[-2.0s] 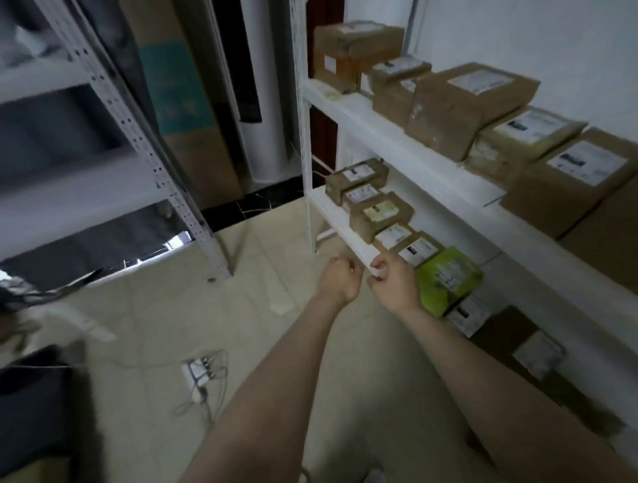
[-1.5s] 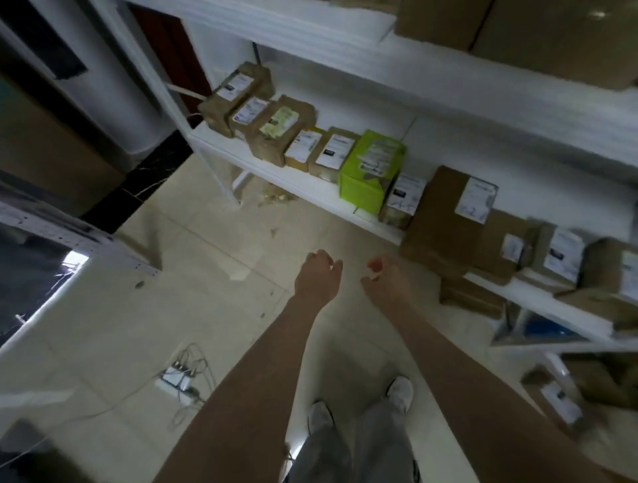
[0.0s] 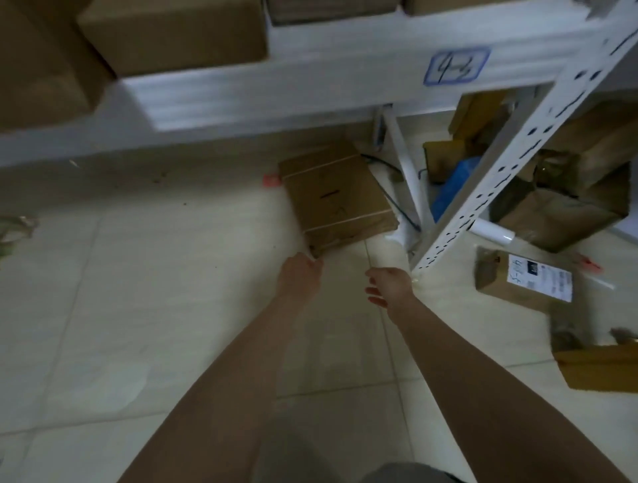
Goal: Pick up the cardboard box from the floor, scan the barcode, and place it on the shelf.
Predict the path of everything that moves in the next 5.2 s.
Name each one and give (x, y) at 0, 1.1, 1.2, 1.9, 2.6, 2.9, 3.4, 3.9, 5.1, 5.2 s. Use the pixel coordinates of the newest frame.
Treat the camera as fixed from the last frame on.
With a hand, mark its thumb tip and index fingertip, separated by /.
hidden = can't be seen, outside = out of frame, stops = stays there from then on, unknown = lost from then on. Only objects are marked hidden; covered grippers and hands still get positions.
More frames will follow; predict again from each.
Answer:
small cardboard box labeled 4-3-5: (524, 281) (524, 281) (526, 284) (561, 291) hidden hidden hidden hidden hidden hidden
left hand: (318, 256)/(307, 272) (448, 268)/(442, 275) (446, 263)/(443, 271) (524, 266)/(496, 263) unknown
right hand: (365, 272)/(367, 274) (495, 287)/(508, 242) (493, 283)/(499, 240) (549, 343)/(538, 264) unknown

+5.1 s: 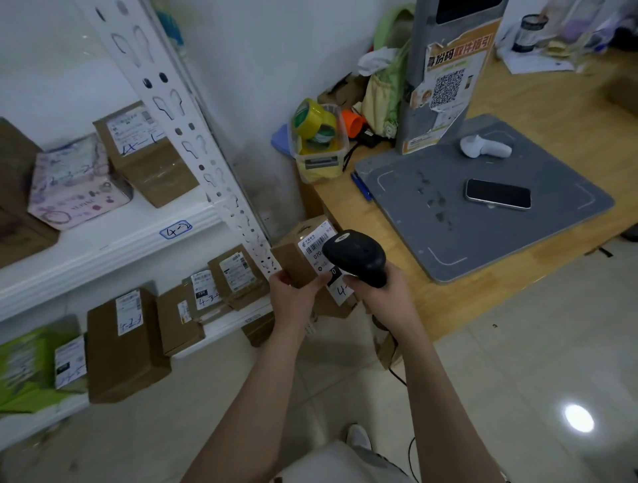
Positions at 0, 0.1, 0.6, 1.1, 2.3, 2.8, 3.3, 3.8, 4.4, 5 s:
small cardboard box labeled 4-3-5: (313, 267) (311, 268) (317, 273) (322, 274) (337, 231) (344, 231) (263, 226) outside hidden hidden
black corded barcode scanner: (359, 261) (359, 262) (362, 274) (371, 275) (406, 261) (411, 258) (420, 274) (420, 274) hidden hidden
left hand: (336, 267)/(299, 266) (333, 272)/(298, 268) (337, 283)/(298, 272) (338, 284)/(302, 273) (351, 240)/(311, 237) (352, 243)/(316, 235) (281, 236)/(243, 230) outside unknown
right hand: (346, 279)/(350, 268) (348, 282)/(351, 276) (353, 293)/(354, 287) (360, 295)/(361, 286) (419, 276)/(416, 261) (421, 256)/(441, 237) (321, 205)/(323, 193) outside/(2, 215) unknown

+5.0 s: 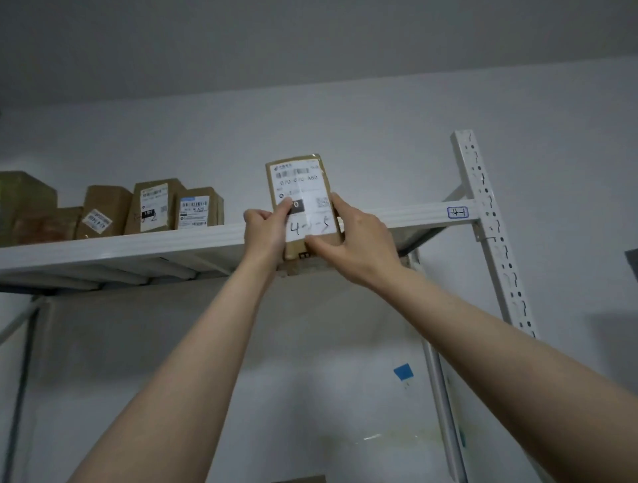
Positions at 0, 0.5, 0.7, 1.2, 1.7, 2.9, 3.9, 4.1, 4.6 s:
small cardboard box labeled 4-3-5: (302, 209) (286, 180) (287, 182) (275, 182) (253, 181) (226, 201) hidden hidden hidden
left hand: (286, 197)/(275, 215) (271, 177)/(260, 185) (278, 184)/(268, 187) (267, 176)/(265, 178) (244, 186)/(246, 182) (221, 214)/(219, 221) outside unknown
right hand: (308, 231)/(317, 198) (291, 212)/(303, 168) (289, 208)/(297, 176) (274, 187)/(279, 172) (255, 196)/(261, 184) (244, 213)/(258, 215) outside unknown

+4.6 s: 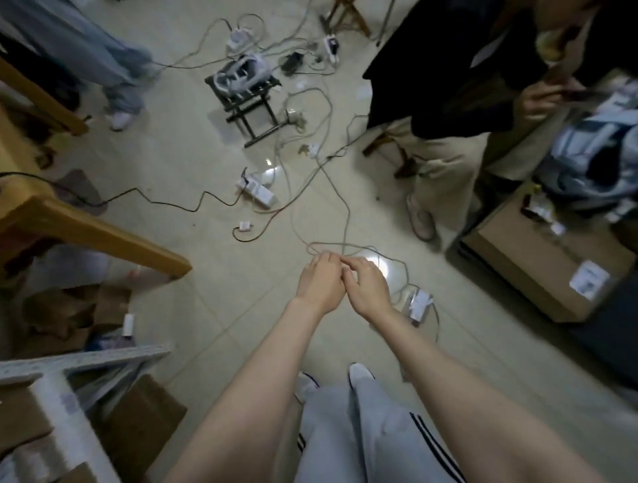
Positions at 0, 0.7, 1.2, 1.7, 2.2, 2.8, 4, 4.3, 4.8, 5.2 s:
taped cardboard box labeled 4-3-7: hidden (397, 319) (386, 317) (381, 289) (301, 236) (23, 211) outside outside outside outside
left hand: (338, 269)/(335, 259) (379, 305)/(377, 296) (376, 305)/(374, 296) (353, 289)/(339, 288) (259, 223)/(299, 237) outside/(13, 218) outside outside outside outside
right hand: (345, 267)/(335, 258) (395, 341)/(407, 325) (392, 331)/(401, 306) (373, 302)/(395, 291) (305, 269)/(327, 202) (53, 195)/(34, 176) outside outside outside outside

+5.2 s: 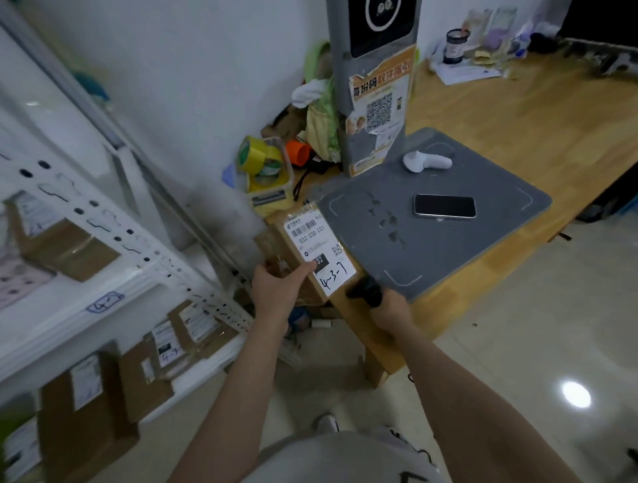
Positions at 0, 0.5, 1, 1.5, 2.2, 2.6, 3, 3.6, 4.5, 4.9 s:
black corded barcode scanner: (369, 293) (380, 253) (369, 254) (374, 265) (391, 278) (368, 294) (365, 293) (364, 306) hidden hidden
taped cardboard box labeled 4-3-7: (307, 254) (292, 246) (320, 257) (325, 260) (294, 277) (266, 300) (253, 325) (191, 296) hidden hidden
left hand: (315, 258)/(285, 256) (302, 256)/(273, 253) (340, 273)/(313, 262) (349, 273)/(307, 260) (312, 284)/(278, 283) (281, 309)/(259, 309) (270, 333)/(242, 334) (210, 303)/(181, 304) unknown
right hand: (377, 308)/(375, 301) (376, 274)/(377, 260) (364, 276)/(369, 276) (365, 284)/(369, 278) (395, 303)/(392, 294) (379, 311)/(376, 306) (374, 311)/(382, 289) (252, 268)/(253, 239) unknown

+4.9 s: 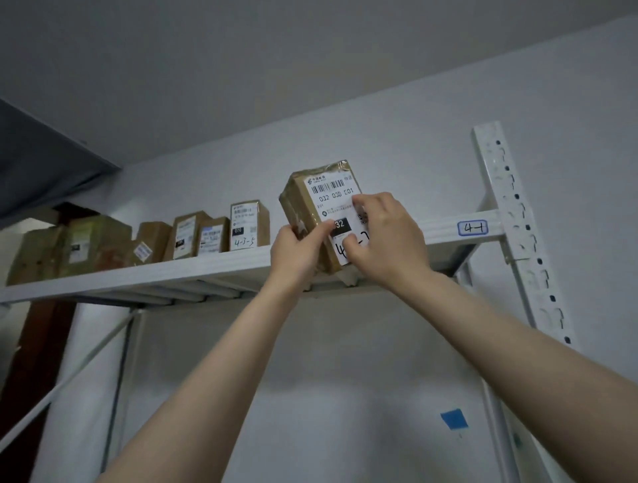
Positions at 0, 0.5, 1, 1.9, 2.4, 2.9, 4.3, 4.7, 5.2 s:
taped cardboard box labeled 4-3-7: (326, 216) (306, 201) (288, 202) (289, 220) (280, 222) (271, 226) hidden hidden hidden
left hand: (332, 220)/(324, 222) (305, 202)/(305, 208) (279, 195)/(291, 204) (277, 230)/(278, 221) (275, 232)/(272, 233) (269, 234)/(267, 235) outside unknown
right hand: (347, 230)/(355, 195) (312, 208)/(329, 183) (291, 206)/(301, 184) (303, 228)/(304, 216) (287, 230)/(294, 223) (278, 232)/(286, 228) outside unknown

